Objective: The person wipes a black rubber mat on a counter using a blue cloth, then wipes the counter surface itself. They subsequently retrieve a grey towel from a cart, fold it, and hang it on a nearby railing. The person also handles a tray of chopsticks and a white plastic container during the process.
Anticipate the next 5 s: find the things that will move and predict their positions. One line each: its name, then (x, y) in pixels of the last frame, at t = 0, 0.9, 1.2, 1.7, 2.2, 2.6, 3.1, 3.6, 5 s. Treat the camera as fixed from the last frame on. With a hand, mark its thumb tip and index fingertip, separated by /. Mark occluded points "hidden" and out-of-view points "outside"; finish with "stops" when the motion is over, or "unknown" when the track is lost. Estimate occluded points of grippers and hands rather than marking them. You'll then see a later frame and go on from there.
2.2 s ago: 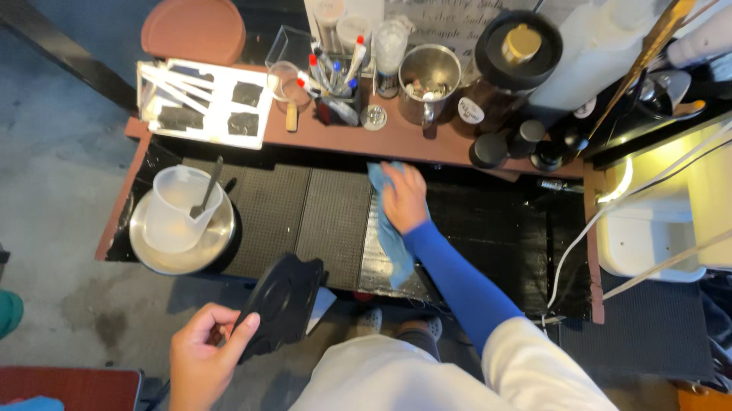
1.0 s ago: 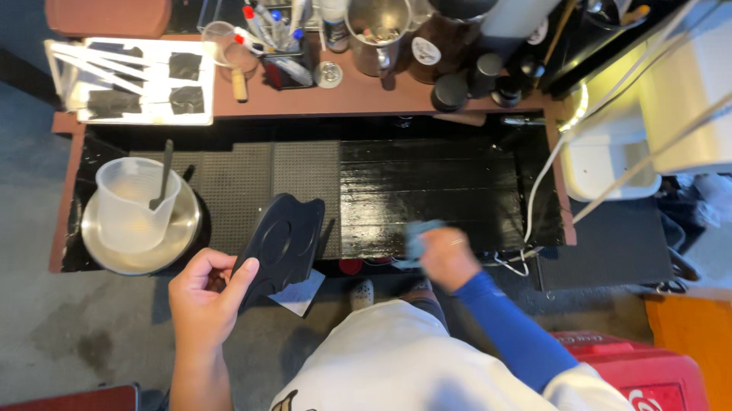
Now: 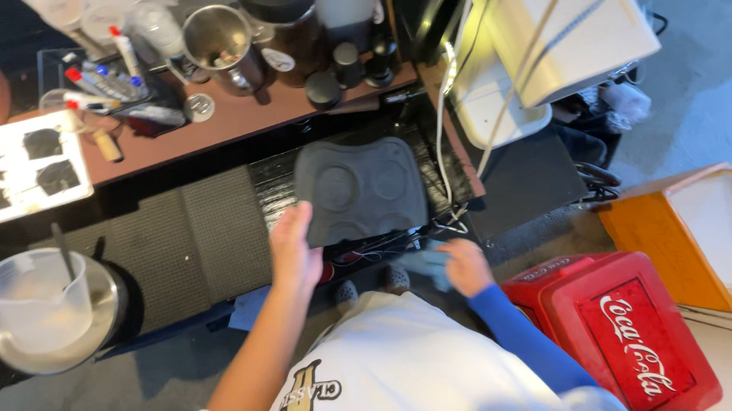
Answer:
light blue wiping cloth: (427, 264) (461, 256) (476, 257) (487, 248) (412, 172) (274, 223) (297, 236) (294, 205) (304, 227)
black rubber tamping mat: (360, 190) (411, 202) (415, 199) (410, 201) (379, 218) stops
clear acrylic box: (63, 76) (63, 76) (63, 76) (63, 76) (63, 76) (63, 76) (63, 76) (63, 76) (77, 88)
left hand: (308, 213)/(308, 216) (389, 247)/(369, 215) (434, 243)/(420, 205) (445, 236)/(425, 192) (297, 267)/(264, 251) (69, 344)/(45, 351) (59, 352)/(59, 346) (79, 235)/(10, 192) (91, 124)/(58, 66)
right hand: (453, 263)/(443, 251) (463, 259)/(465, 252) (478, 258)/(477, 250) (488, 246)/(484, 235) (439, 176)/(440, 144) (294, 239)/(289, 201) (296, 259)/(285, 231) (287, 213)/(277, 185) (300, 244)/(287, 213)

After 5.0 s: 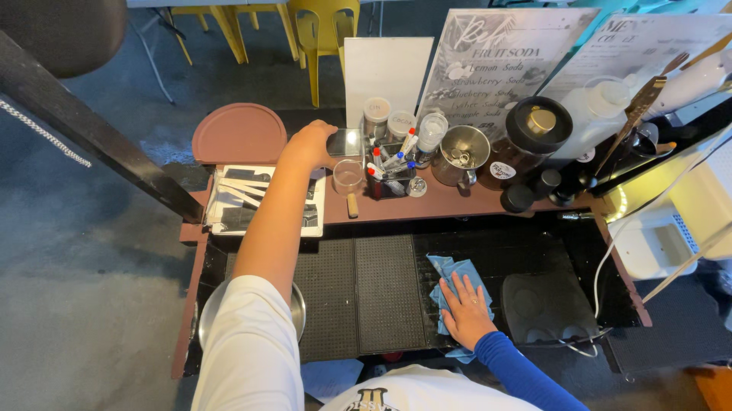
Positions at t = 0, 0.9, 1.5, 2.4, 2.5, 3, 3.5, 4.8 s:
light blue wiping cloth: (457, 297) (460, 316) (460, 316) (460, 316) (460, 316) (460, 316) (460, 316) (467, 259)
white sign board with taped stand: (265, 201) (270, 191) (200, 189) (265, 86) (269, 74) (300, 102) (298, 110) (325, 105)
small strainer with wooden handle: (348, 180) (348, 180) (353, 182) (349, 140) stops
left hand: (338, 171)/(334, 128) (230, 187)/(236, 183) (216, 244)/(184, 229) (279, 142)/(248, 132) (288, 128)/(254, 117) (316, 129)/(304, 124) (314, 141)/(310, 134) (405, 332)/(382, 296)
right hand: (444, 311)/(442, 280) (385, 243)/(394, 236) (348, 203)/(363, 211) (314, 119)/(324, 58) (285, 92)/(265, 7) (320, 86)/(319, 91) (306, 93)/(295, 53) (447, 263)/(452, 240)

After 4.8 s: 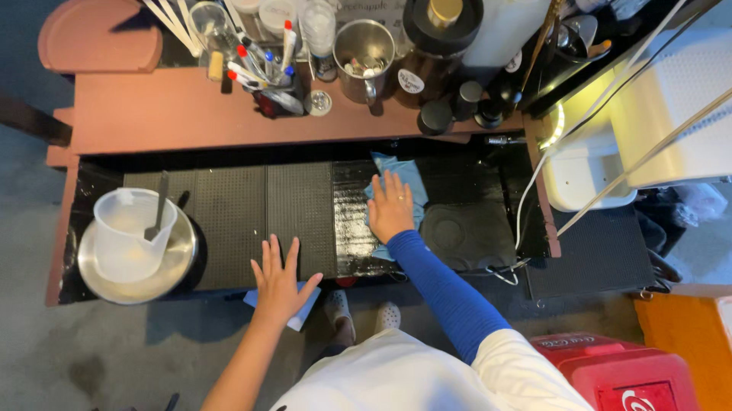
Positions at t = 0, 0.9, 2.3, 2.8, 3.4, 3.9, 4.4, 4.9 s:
light blue wiping cloth: (398, 196) (365, 193) (359, 263) (322, 267) (276, 221) (276, 221) hidden hidden
left hand: (318, 276)/(293, 239) (332, 283)/(300, 240) (269, 278)/(285, 298) (316, 266)/(338, 268) (427, 310)/(428, 295) outside outside outside
right hand: (371, 202)/(377, 176) (345, 199)/(342, 172) (362, 281)/(356, 264) (301, 356)/(302, 321) (526, 409)/(565, 385) outside outside outside

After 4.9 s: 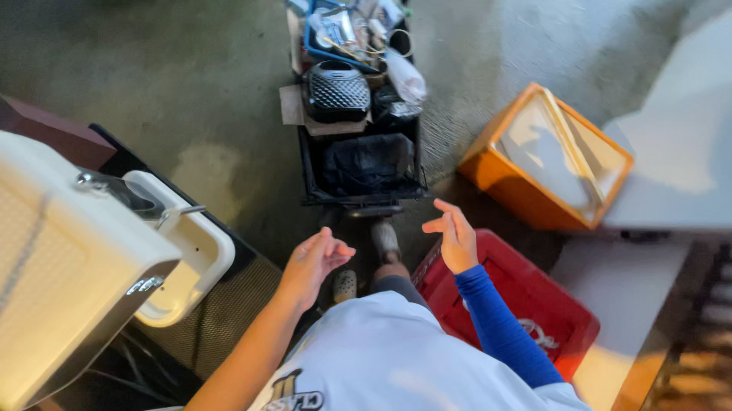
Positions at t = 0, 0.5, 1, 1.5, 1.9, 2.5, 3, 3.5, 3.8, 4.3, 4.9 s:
black cloth: (366, 163) (366, 163) (366, 163) (366, 163) (367, 146) (369, 213) (357, 200) (381, 199) (381, 214) (394, 222) (359, 269)
grey terry towel: hidden hidden hidden hidden hidden (373, 131) (373, 131) (376, 151) (371, 172) (360, 185) (316, 235)
grey waffle-textured towel: hidden hidden hidden hidden hidden hidden hidden (352, 110) (352, 110) (357, 128) (385, 126)
blue microfiber cloth: hidden hidden hidden hidden hidden hidden hidden (382, 102) (382, 102) (390, 111) (379, 118)
left hand: (326, 229)/(329, 249) (342, 153)/(344, 152) (336, 149)/(351, 159) (345, 177)/(353, 178) (346, 173)/(353, 176) (352, 206)/(366, 204) (337, 198)/(356, 198) (375, 163)/(370, 176) (372, 184)/(368, 190) (363, 210)/(365, 217) (304, 275)/(305, 265)
right hand: (447, 213)/(438, 201) (419, 117)/(413, 115) (395, 130)/(395, 136) (389, 180)/(382, 177) (373, 160)/(376, 158) (349, 132)/(351, 128) (371, 149)/(368, 146) (402, 169)/(385, 171) (366, 125)/(366, 127) (361, 140)/(356, 126) (401, 125)/(399, 126)

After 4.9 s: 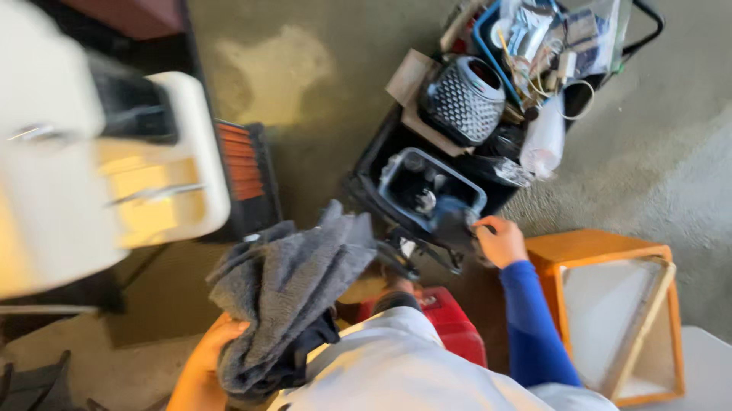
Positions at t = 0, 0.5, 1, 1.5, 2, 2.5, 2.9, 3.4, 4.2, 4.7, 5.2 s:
black cloth: (307, 348) (209, 356) hidden hidden hidden (102, 299) stops
grey terry towel: (292, 291) (154, 302) (63, 246) (11, 237) (11, 237) (11, 237) (11, 237) (11, 237) (11, 237) (91, 233) outside
grey waffle-textured towel: (460, 228) outside (215, 243) (111, 304) (25, 309) (23, 284) outside (7, 99) outside outside outside
blue microfiber cloth: (463, 213) (124, 398) (162, 295) outside hidden hidden hidden hidden hidden outside (152, 257)
left hand: (248, 324)/(266, 294) (105, 317)/(159, 258) (131, 279)/(65, 251) (112, 287)/(55, 258) outside outside outside (14, 135)/outside outside (134, 258)/(103, 245) outside
right hand: (480, 228)/(478, 224) outside (257, 237)/(253, 205) (145, 283)/(119, 218) (123, 276)/(132, 254) (144, 269)/(152, 254) (75, 222)/(78, 192) (39, 144)/outside outside (141, 239)/(123, 197) (290, 187)/(275, 171)

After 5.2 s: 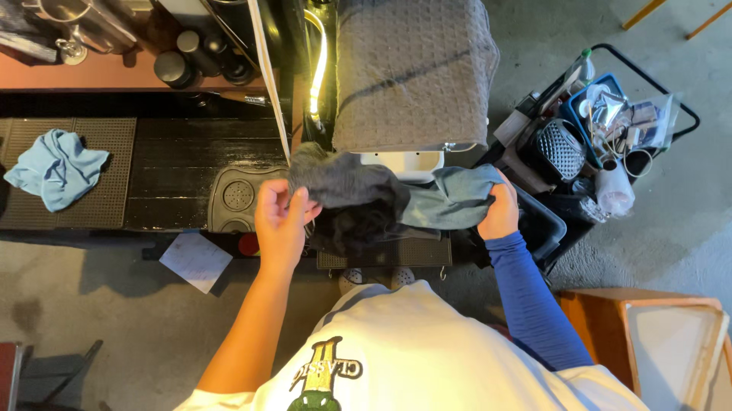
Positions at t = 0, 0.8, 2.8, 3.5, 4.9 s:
grey terry towel: (341, 180) (361, 246) stops
blue microfiber cloth: (448, 196) (393, 186) (410, 224) (410, 224) hidden
dark grey plush towel: hidden (385, 229) (517, 215) (528, 5) (445, 211)
left hand: (303, 192)/(295, 187) (387, 225)/(384, 220) (293, 154)/(292, 129) outside (378, 189)/(369, 169)
right hand: (491, 182)/(483, 169) (404, 207)/(403, 176) outside outside (547, 211)/(545, 193)

